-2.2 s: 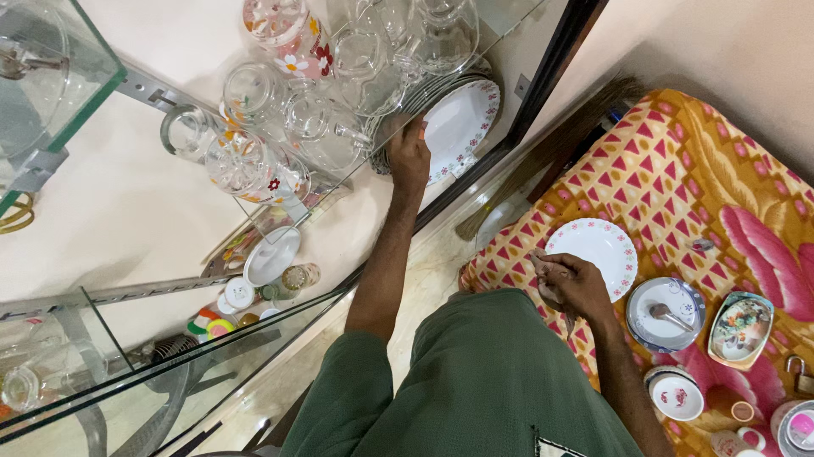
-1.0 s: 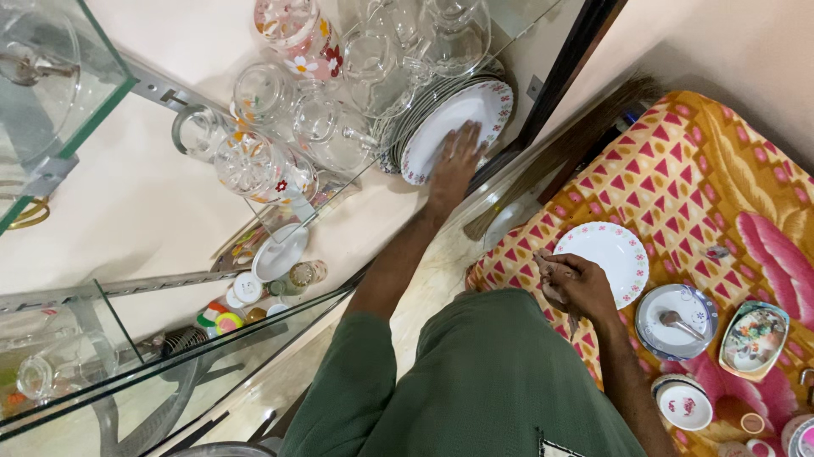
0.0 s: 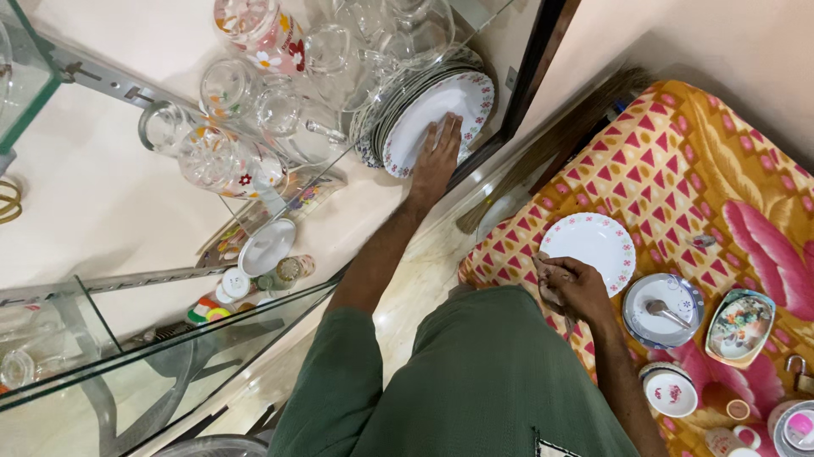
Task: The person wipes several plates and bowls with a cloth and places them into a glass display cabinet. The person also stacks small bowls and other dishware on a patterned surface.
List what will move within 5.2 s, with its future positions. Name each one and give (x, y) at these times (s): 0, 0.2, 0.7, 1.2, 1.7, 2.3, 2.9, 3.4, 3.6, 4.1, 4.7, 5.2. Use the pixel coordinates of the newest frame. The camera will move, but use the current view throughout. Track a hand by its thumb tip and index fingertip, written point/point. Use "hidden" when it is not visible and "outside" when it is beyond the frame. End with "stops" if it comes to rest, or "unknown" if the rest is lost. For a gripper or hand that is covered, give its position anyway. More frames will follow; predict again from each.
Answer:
white plate with pink floral rim: (589, 254) (589, 254) (589, 254) (589, 254) (592, 248) (595, 256) (627, 265) (645, 290) (662, 280) (667, 267) (594, 242) (493, 215)
pinkish-brown wiping cloth: (549, 282) (554, 287) (607, 320) (653, 359) (682, 371) (681, 367) (714, 286) (705, 265) (636, 258) (766, 263) (633, 283) (604, 253)
left hand: (442, 162)/(455, 131) (455, 173)/(468, 145) (521, 219)/(532, 212) (549, 239)/(545, 238) (556, 244)/(540, 235) (551, 242)/(542, 237) (568, 233)/(573, 241) (595, 247)/(592, 248) (599, 236)/(597, 250) (610, 236)/(602, 234) (539, 219)/(534, 223) (455, 214)/(451, 211)
right hand: (550, 272)/(544, 265) (555, 275)/(551, 269) (612, 311)/(609, 302) (658, 351)/(654, 338) (687, 367)/(682, 358) (684, 356)/(679, 343) (706, 296)/(725, 277) (667, 285)/(705, 258) (618, 285)/(627, 254) (734, 283)/(763, 252) (647, 316)/(631, 289) (607, 272)/(607, 254)

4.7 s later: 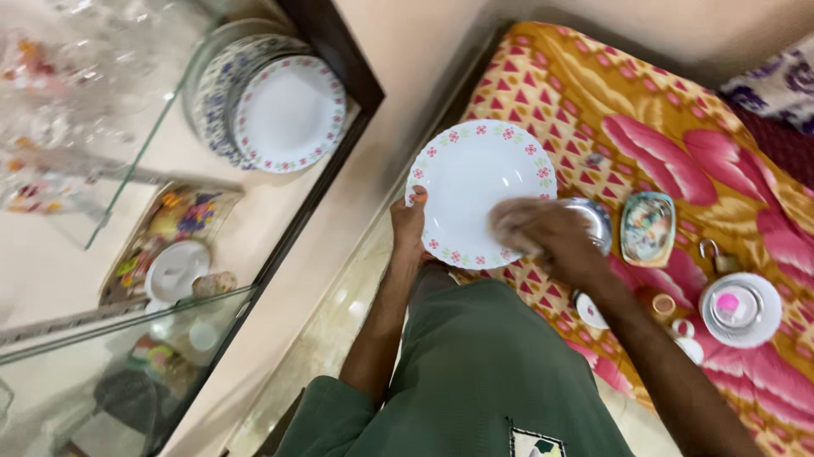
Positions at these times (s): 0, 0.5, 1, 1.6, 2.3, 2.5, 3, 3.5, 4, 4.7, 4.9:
white plate with pink floral rim: (481, 194) (373, 194) (288, 139) (318, 116) (316, 115) (309, 109) (310, 108) (318, 106) (314, 108) (305, 110) (298, 110)
pinkish-brown wiping cloth: (518, 225) (490, 203) (440, 211) (434, 211) (429, 213) (429, 211) (429, 216) (429, 217) stops
left hand: (426, 186)/(427, 191) (334, 204)/(334, 202) (258, 167)/(247, 153) (285, 143)/(279, 117) (278, 118)/(264, 113) (273, 114)/(260, 110) (272, 115)/(255, 105) (276, 108)/(258, 95) (269, 109)/(247, 96) (259, 115)/(235, 104) (289, 150)/(283, 140)
right hand: (539, 252)/(516, 231) (497, 220)/(493, 203) (446, 225)/(443, 205) (437, 224)/(436, 207) (429, 224)/(433, 211) (430, 224)/(433, 211) (431, 224)/(433, 212) (431, 225)/(433, 214) (431, 225)/(435, 212) stops

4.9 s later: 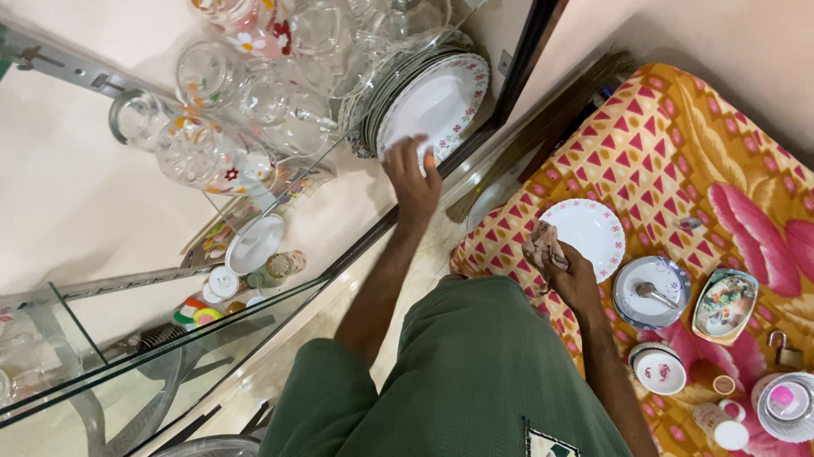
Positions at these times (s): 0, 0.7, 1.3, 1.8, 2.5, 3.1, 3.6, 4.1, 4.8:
white plate with pink floral rim: (582, 240) (582, 240) (582, 240) (591, 239) (583, 249) (582, 244) (646, 277) (671, 253) (650, 244)
pinkish-brown wiping cloth: (542, 248) (601, 282) (641, 317) (657, 342) (664, 342) (686, 326) (709, 253) (685, 308) (640, 300)
left hand: (430, 148)/(425, 137) (530, 231)/(532, 227) (558, 230)/(555, 229) (567, 222)/(556, 219) (548, 229)/(536, 225) (539, 215)/(535, 216) (594, 231)/(585, 245) (634, 221)/(621, 213) (601, 209)/(590, 215)
right hand: (544, 256)/(545, 245) (602, 290)/(606, 277) (645, 326)/(646, 317) (658, 352)/(661, 342) (668, 355)/(668, 341) (689, 337)/(688, 322) (657, 259)/(684, 231) (661, 336)/(666, 299) (624, 332)/(616, 298)

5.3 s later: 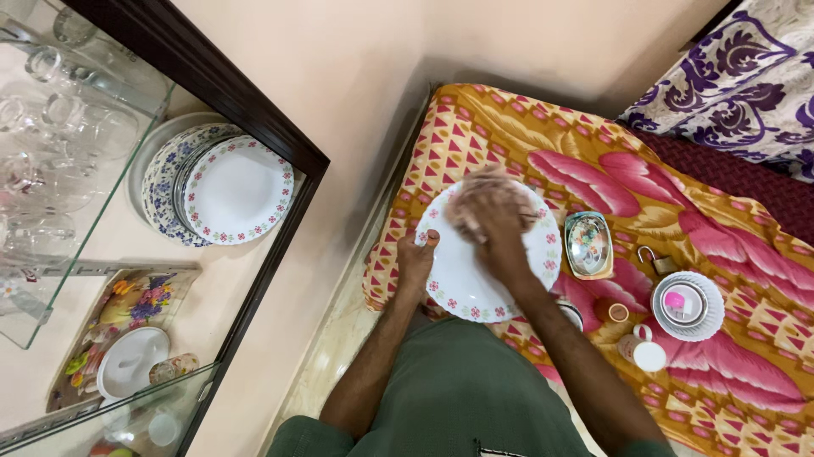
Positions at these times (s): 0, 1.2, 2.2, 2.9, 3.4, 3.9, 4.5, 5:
white plate with pink floral rim: (488, 249) (382, 253) (212, 246) (193, 210) (207, 203) (210, 201) (200, 204) (200, 199)
pinkish-brown wiping cloth: (488, 203) (455, 274) (353, 288) (350, 289) (350, 290) (351, 288) (357, 287) (360, 286)
left hand: (435, 230)/(436, 245) (319, 266)/(340, 273) (172, 299)/(153, 272) (165, 254)/(143, 229) (181, 240)/(161, 216) (183, 233)/(164, 213) (161, 230)/(143, 210) (155, 220)/(141, 202)
right hand: (459, 232)/(459, 203) (443, 251)/(446, 252) (339, 264)/(344, 260) (335, 267)/(343, 264) (336, 266)/(343, 266) (341, 263)/(346, 263) (344, 264)/(350, 263) (348, 263)/(355, 263)

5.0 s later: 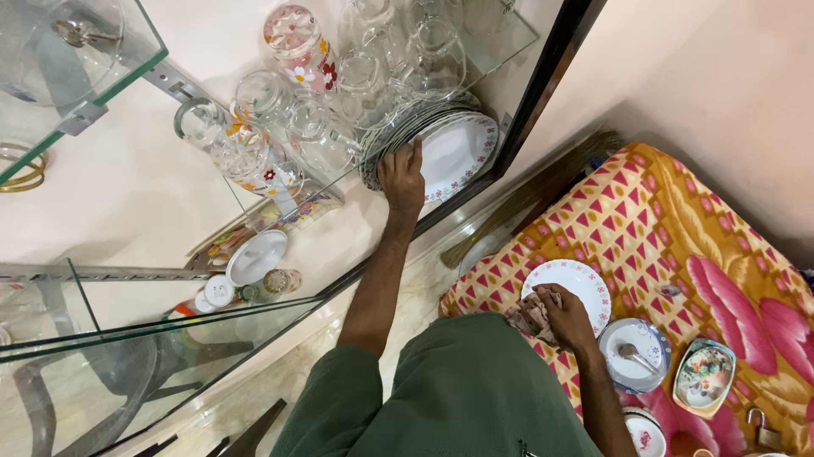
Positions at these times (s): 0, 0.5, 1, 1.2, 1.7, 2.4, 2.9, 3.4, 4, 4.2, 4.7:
white plate with pink floral rim: (452, 157) (451, 155) (451, 157) (451, 154) (450, 150) (437, 146) (442, 146) stops
white plate with pink floral rim: (567, 301) (567, 301) (567, 301) (567, 301) (567, 301) (567, 301) (567, 301) (567, 301) (567, 301) (567, 301) (529, 307)
pinkish-brown wiping cloth: (533, 315) (531, 313) (540, 304) (538, 308) (537, 310) (537, 313) (537, 313) (552, 340) (589, 375) (590, 377) (589, 370)
left hand: (409, 153)/(418, 134) (407, 152)/(417, 133) (407, 154)/(417, 133) (409, 152)/(418, 127) (421, 150)/(414, 125) (385, 188)/(387, 183) (392, 185)/(390, 181) (492, 232)/(485, 218) (550, 273)/(543, 263) (569, 272)/(559, 258) (559, 285)/(552, 274)
right hand: (539, 290)/(535, 290) (543, 289)/(536, 289) (560, 280)/(549, 280) (557, 281)/(546, 283) (557, 285)/(545, 286) (554, 288)/(544, 289) (556, 288)/(546, 289) (576, 326)/(567, 322) (618, 361)/(608, 360) (616, 363)/(606, 364) (609, 359)/(598, 360)

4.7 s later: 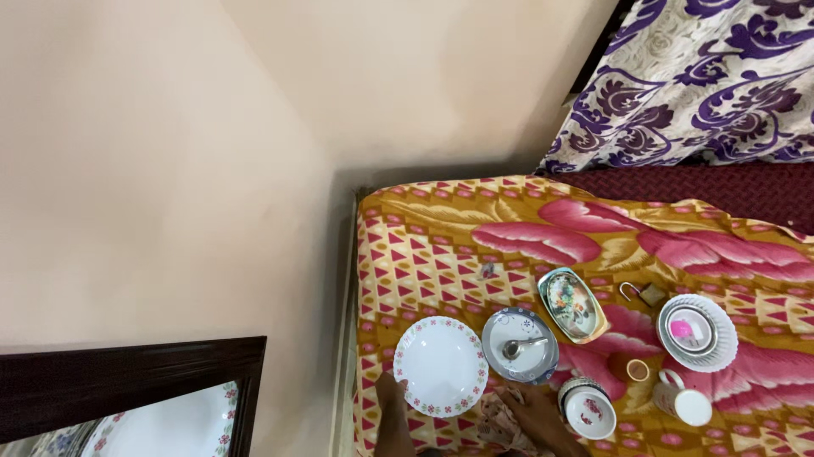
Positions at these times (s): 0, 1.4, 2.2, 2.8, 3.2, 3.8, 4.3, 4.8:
white plate with pink floral rim: (440, 367) (418, 381) (452, 379) (486, 391) (428, 375) (457, 386) (445, 389) (444, 381)
pinkish-brown wiping cloth: (504, 420) (520, 408) (439, 418) (423, 378) (465, 456) (420, 453) (468, 378) outside
left hand: (410, 373)/(398, 369) (368, 384)/(373, 394) (380, 400)/(390, 387) (413, 406)/(421, 403) (358, 401)/(362, 393) (378, 399)/(394, 397) (377, 398)/(393, 400) (366, 399)/(374, 388)
right hand: (501, 392)/(501, 397) (523, 371)/(513, 371) outside/(429, 403) (438, 407)/(425, 361) outside/(450, 449) outside/(399, 445) (468, 404)/(460, 374) outside

